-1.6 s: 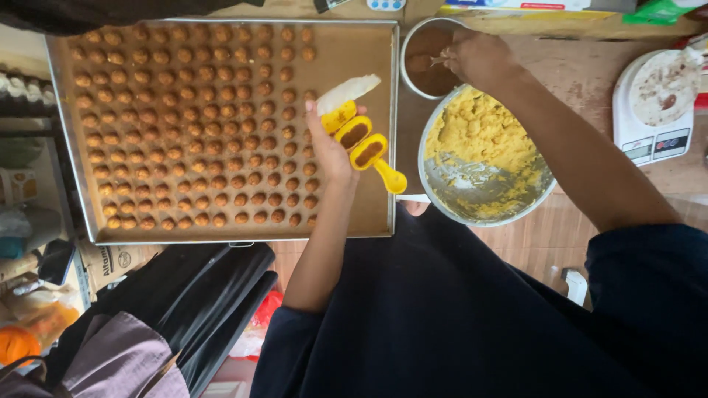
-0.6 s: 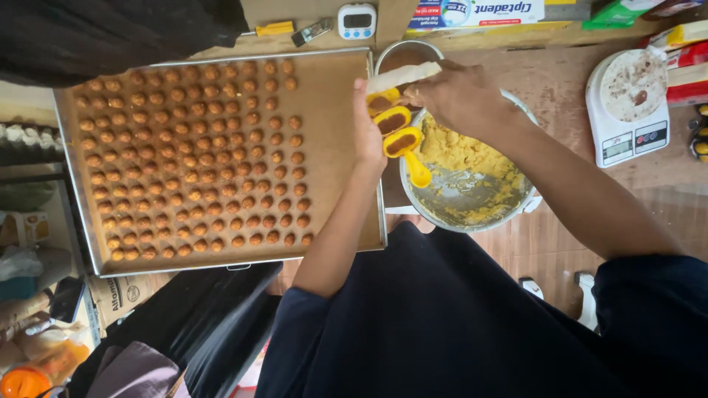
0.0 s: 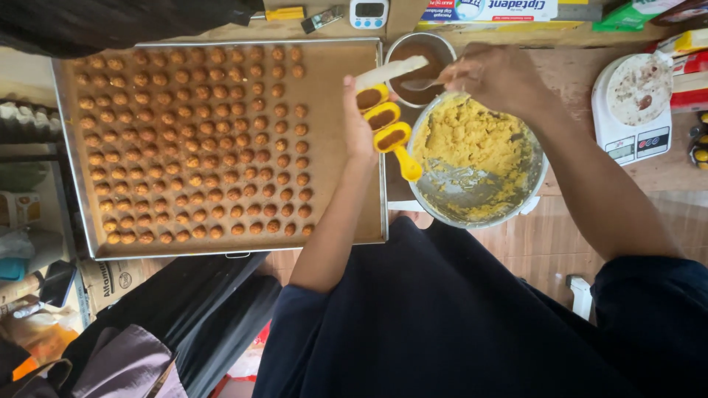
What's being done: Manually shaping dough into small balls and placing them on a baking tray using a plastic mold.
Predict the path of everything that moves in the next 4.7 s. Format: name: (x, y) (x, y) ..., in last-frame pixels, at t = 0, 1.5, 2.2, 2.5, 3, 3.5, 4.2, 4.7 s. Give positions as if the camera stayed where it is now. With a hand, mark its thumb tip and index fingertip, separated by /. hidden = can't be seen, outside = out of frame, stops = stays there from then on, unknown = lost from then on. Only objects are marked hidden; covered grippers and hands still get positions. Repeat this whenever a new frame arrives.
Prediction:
yellow plastic mold with white lid: (383, 118) (391, 117) (364, 126) (355, 128) (360, 120) (377, 114) (358, 121) (335, 132)
clear plastic spoon: (427, 84) (414, 114) (429, 76) (414, 68) (429, 72) (410, 127) (424, 74) (409, 74)
left hand: (347, 79)/(381, 83) (354, 73)/(394, 76) (323, 88)/(364, 89) (313, 92)/(353, 91) (317, 82)/(358, 84) (338, 73)/(374, 74) (319, 82)/(351, 86) (288, 103)/(324, 102)
right hand: (446, 92)/(442, 84) (437, 114)/(437, 104) (447, 79)/(451, 77) (426, 68)/(424, 62) (447, 76)/(440, 72) (427, 129)/(424, 126) (441, 72)/(449, 76) (418, 72)/(419, 72)

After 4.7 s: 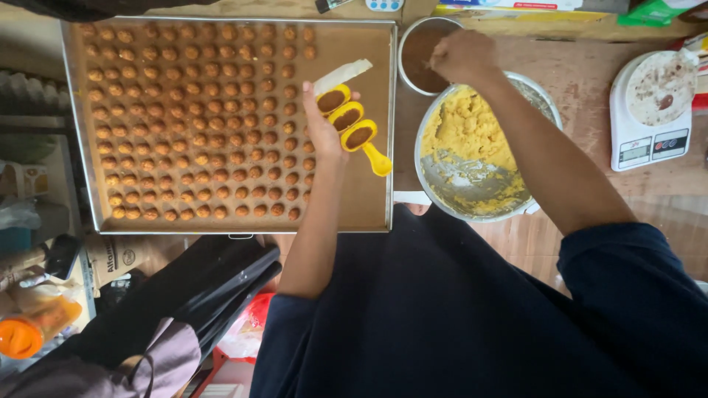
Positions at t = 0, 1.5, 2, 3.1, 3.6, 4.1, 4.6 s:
yellow plastic mold with white lid: (347, 118) (319, 180) (348, 178) (365, 171) stops
left hand: (302, 86)/(339, 87) (279, 156)/(307, 146) (304, 153)/(334, 143) (323, 137)/(362, 135) (315, 141)/(352, 137) stops

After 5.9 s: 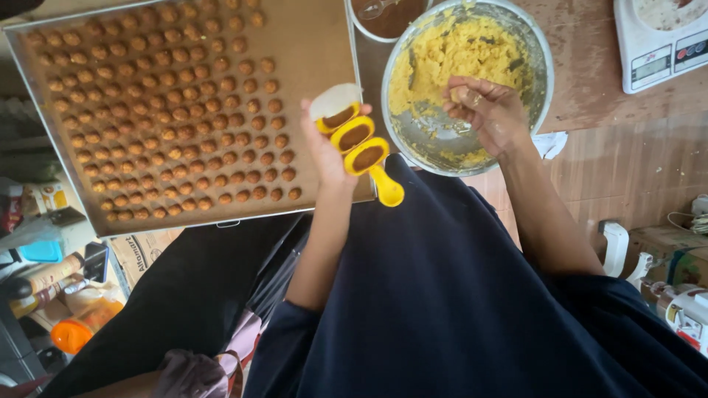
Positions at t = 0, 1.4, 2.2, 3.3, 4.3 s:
yellow plastic mold with white lid: (354, 136) (397, 131) (344, 140) stops
small yellow dough ball: (456, 95) (383, 107) (325, 122) stops
left hand: (300, 106)/(348, 98) (352, 85)/(392, 78) (288, 112)/(330, 100) (283, 113)/(325, 103) (286, 115)/(327, 105)
right hand: (461, 89)/(453, 82) (408, 110)/(403, 93) (423, 95)/(427, 72) (449, 57)/(447, 56) (469, 57)/(464, 58)

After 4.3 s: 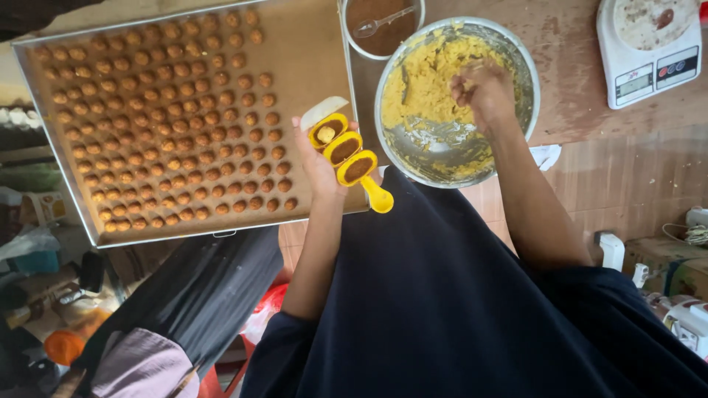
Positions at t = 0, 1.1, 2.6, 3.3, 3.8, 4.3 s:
small yellow dough ball: (467, 85) (449, 76) (443, 81) hidden hidden (454, 85)
right hand: (469, 69)/(465, 70) (455, 69)/(444, 61) (453, 73)/(444, 70) (447, 67)/(444, 67) (442, 68)/(441, 72) (459, 71)/(460, 67)

